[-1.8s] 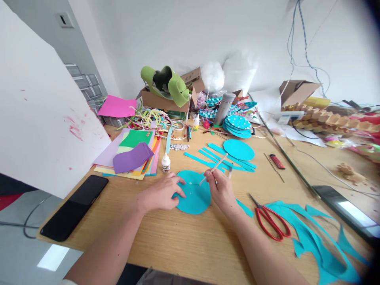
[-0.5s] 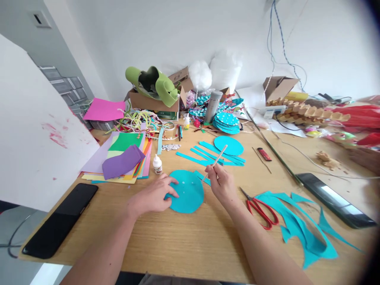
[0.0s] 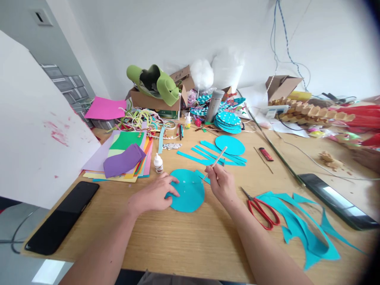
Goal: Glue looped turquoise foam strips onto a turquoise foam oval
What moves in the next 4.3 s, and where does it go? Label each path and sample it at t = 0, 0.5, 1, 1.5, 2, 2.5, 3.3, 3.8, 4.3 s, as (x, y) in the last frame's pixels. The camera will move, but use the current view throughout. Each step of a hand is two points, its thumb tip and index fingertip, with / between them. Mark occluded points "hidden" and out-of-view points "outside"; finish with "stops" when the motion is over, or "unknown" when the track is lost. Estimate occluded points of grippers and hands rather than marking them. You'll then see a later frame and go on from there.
pale wooden stick: (214, 164) (211, 165) (200, 174) (211, 169) (213, 165) (216, 165) (204, 171) (207, 173) (201, 177)
right hand: (207, 168)/(210, 179) (207, 169)/(211, 180) (195, 176)/(191, 182) (202, 172)/(197, 177) (208, 167)/(208, 176) (208, 169)/(206, 176) (197, 175)/(193, 180) (200, 177)/(196, 183) (195, 180)/(192, 187)

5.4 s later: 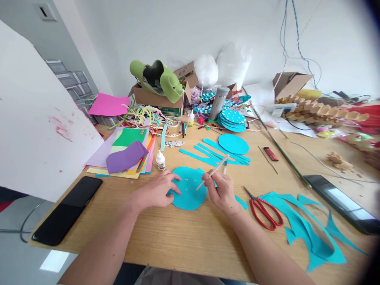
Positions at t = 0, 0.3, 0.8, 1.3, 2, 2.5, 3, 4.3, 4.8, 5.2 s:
pale wooden stick: (213, 172) (213, 172) (209, 169) (230, 188) (230, 190) (269, 167) (254, 164) (252, 166) stops
white glue bottle: (161, 162) (161, 162) (161, 162) (161, 162) (161, 162) (161, 162) (161, 162) (218, 169) (211, 180) (208, 181)
right hand: (204, 176)/(205, 185) (205, 176)/(205, 185) (201, 174)/(204, 184) (223, 184)/(220, 185) (220, 187)/(218, 188) (257, 163)/(260, 173) (242, 151)/(253, 155) (219, 166)/(221, 166) (202, 180)/(208, 180) (199, 181)/(207, 181)

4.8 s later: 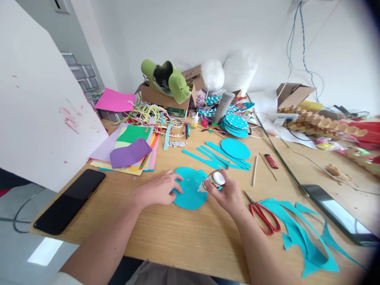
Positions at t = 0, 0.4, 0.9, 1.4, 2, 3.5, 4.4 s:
right hand: (205, 181)/(211, 181) (202, 182)/(209, 183) (201, 182)/(209, 183) (202, 182)/(209, 183) (203, 180)/(210, 182) (202, 180)/(210, 183) (210, 179)/(220, 183)

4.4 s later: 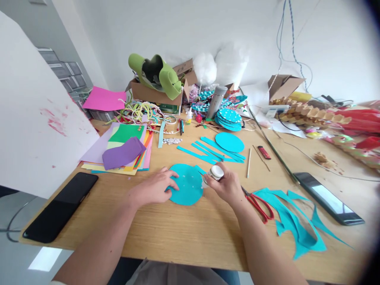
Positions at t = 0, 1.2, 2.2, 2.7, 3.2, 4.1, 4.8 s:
white glue bottle: (214, 175) (213, 174) (229, 167) (234, 166) (228, 166) (228, 166) (211, 167)
turquoise foam oval with glue dots: (185, 184) (185, 184) (185, 184) (185, 187) (167, 173) hidden (181, 181)
left hand: (168, 191)/(178, 193) (169, 191)/(178, 193) (177, 177)/(185, 170) (178, 173)/(179, 167) (171, 203)/(175, 193) unknown
right hand: (205, 174)/(215, 177) (204, 174)/(215, 177) (232, 156)/(230, 164) (238, 156)/(237, 162) (232, 157)/(231, 161) (233, 156)/(231, 162) (212, 159)/(214, 166)

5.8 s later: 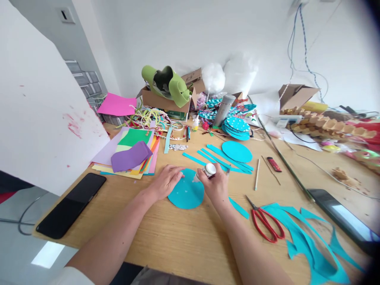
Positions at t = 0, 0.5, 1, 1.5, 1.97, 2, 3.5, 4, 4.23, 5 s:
white glue bottle: (205, 173) (204, 173) (204, 174) (204, 173) (204, 174) (205, 174) (208, 179) (211, 179) (209, 179) (217, 176)
right hand: (198, 169)/(207, 174) (196, 170)/(205, 175) (195, 170)/(205, 175) (196, 171)/(206, 175) (197, 171)/(206, 175) (197, 171)/(206, 175) (199, 177)/(208, 180) (202, 176)/(212, 181) (200, 176)/(210, 181) (209, 173)/(218, 179)

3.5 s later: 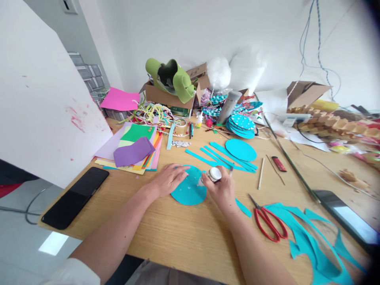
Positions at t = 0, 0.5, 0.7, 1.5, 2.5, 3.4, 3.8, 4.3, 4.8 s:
white glue bottle: (211, 177) (215, 176) (212, 177) (221, 174) (220, 174) (221, 175) (214, 177) (254, 160) (249, 160)
left hand: (187, 174)/(191, 169) (187, 174)/(192, 169) (187, 174)/(191, 169) (187, 174)/(191, 169) (186, 174)/(191, 168) (187, 174)/(191, 170) (187, 174)/(191, 169) (177, 170)/(180, 176) (173, 159)/(172, 165)
right hand: (202, 174)/(211, 178) (205, 173)/(215, 178) (203, 173)/(213, 179) (212, 170)/(222, 176) (210, 171)/(220, 176) (213, 170)/(223, 177) (205, 174)/(215, 179) (260, 161)/(259, 162) (251, 161)/(251, 164)

